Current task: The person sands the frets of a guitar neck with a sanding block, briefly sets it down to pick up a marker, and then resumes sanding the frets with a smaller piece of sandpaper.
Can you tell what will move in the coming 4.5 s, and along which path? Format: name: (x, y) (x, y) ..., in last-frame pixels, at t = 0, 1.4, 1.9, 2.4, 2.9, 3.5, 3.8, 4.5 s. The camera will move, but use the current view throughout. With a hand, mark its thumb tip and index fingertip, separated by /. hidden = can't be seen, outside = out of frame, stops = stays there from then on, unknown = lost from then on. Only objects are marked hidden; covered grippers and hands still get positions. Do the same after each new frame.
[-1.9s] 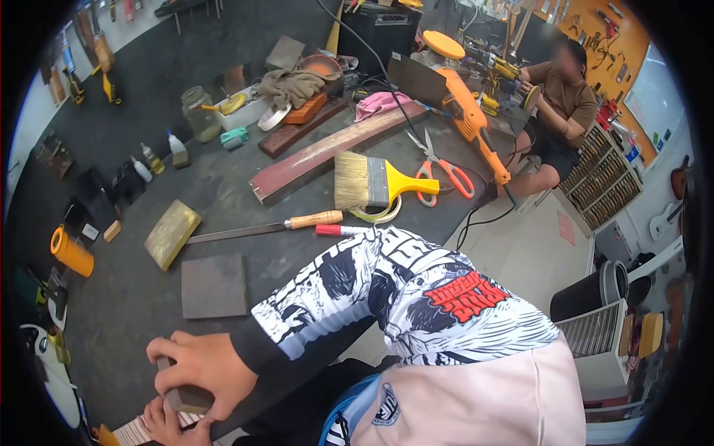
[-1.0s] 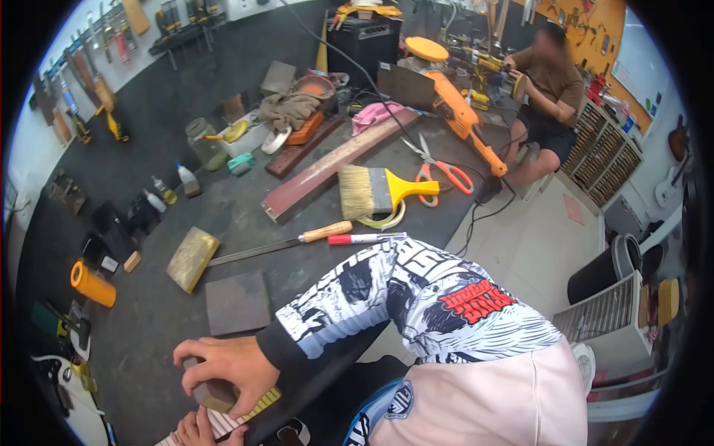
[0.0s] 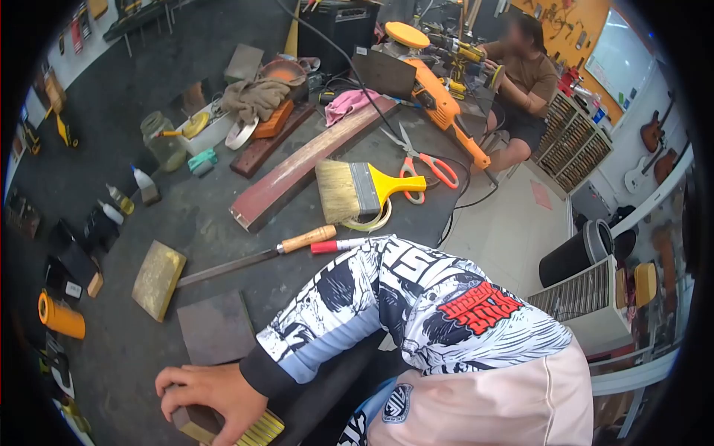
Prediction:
gray and yellow sanding block: (195, 420) (233, 439) (236, 431) (248, 433) (185, 382) (178, 389) (161, 370) (188, 391)
right hand: (227, 444)/(177, 413) (251, 438)/(203, 444) (248, 430)/(204, 438) (246, 429)/(213, 442) (199, 394)/(154, 372) (206, 406)/(170, 393) (207, 389)/(178, 388) (207, 400)/(160, 387)

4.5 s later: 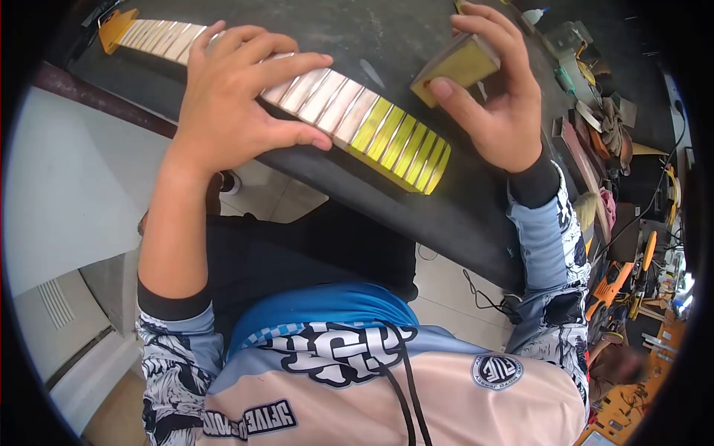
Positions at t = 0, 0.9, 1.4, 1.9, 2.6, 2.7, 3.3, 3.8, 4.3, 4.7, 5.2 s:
gray and yellow sanding block: (455, 67) (407, 82) (411, 80) (413, 82) (381, 90) (364, 123) (460, 43) (465, 54) (389, 100) (397, 51) (454, 61)
left hand: (314, 147)/(321, 61) (308, 149)/(320, 63) (306, 147)/(317, 63) (313, 141)/(306, 67) (315, 139)/(304, 65) (319, 148)/(309, 67) (321, 151)/(308, 71) (312, 149)/(318, 57) (311, 135)/(302, 43) (321, 111)/(313, 59) (308, 140)/(306, 45)
right hand: (429, 93)/(455, 23) (383, 122)/(389, 44) (395, 117)/(398, 48) (398, 106)/(399, 37) (355, 134)/(348, 70) (342, 161)/(331, 100) (441, 59)/(459, 7) (441, 73)/(467, 9) (388, 148)/(401, 75) (381, 116)/(383, 59) (443, 97)/(462, 39)

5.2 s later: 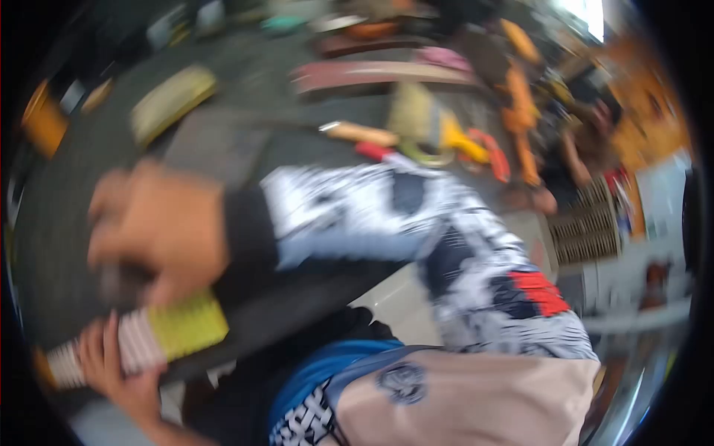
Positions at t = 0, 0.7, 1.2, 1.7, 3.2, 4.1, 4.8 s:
gray and yellow sanding block: (125, 281) (141, 320) (162, 353) (137, 307) (143, 253) (147, 312) (149, 347)
left hand: (164, 359)/(106, 316) (175, 364)/(115, 326) stops
right hand: (150, 299)/(110, 266) (174, 338)/(112, 327) (193, 365)/(135, 364) (157, 322)/(104, 299) (178, 274)/(116, 250) (183, 343)/(105, 289) (199, 375)/(113, 326)

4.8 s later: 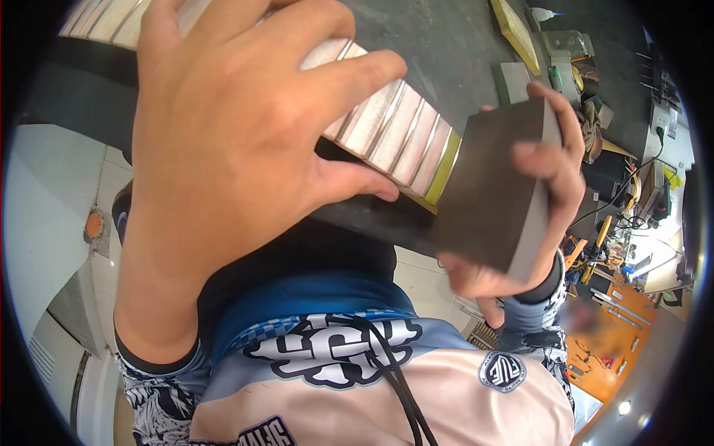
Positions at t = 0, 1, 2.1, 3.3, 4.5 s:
gray and yellow sanding block: (496, 187) (545, 106) (465, 223) (489, 255) (512, 208)
left hand: (346, 176)/(383, 63) (348, 165)/(353, 68) (295, 169)/(294, 56) (330, 169)/(359, 50) (364, 199)/(398, 82)
right hand: (430, 247)/(521, 123) (524, 126)/(567, 60) (411, 240)/(487, 234) (446, 278)/(539, 222) (468, 233)/(554, 156)

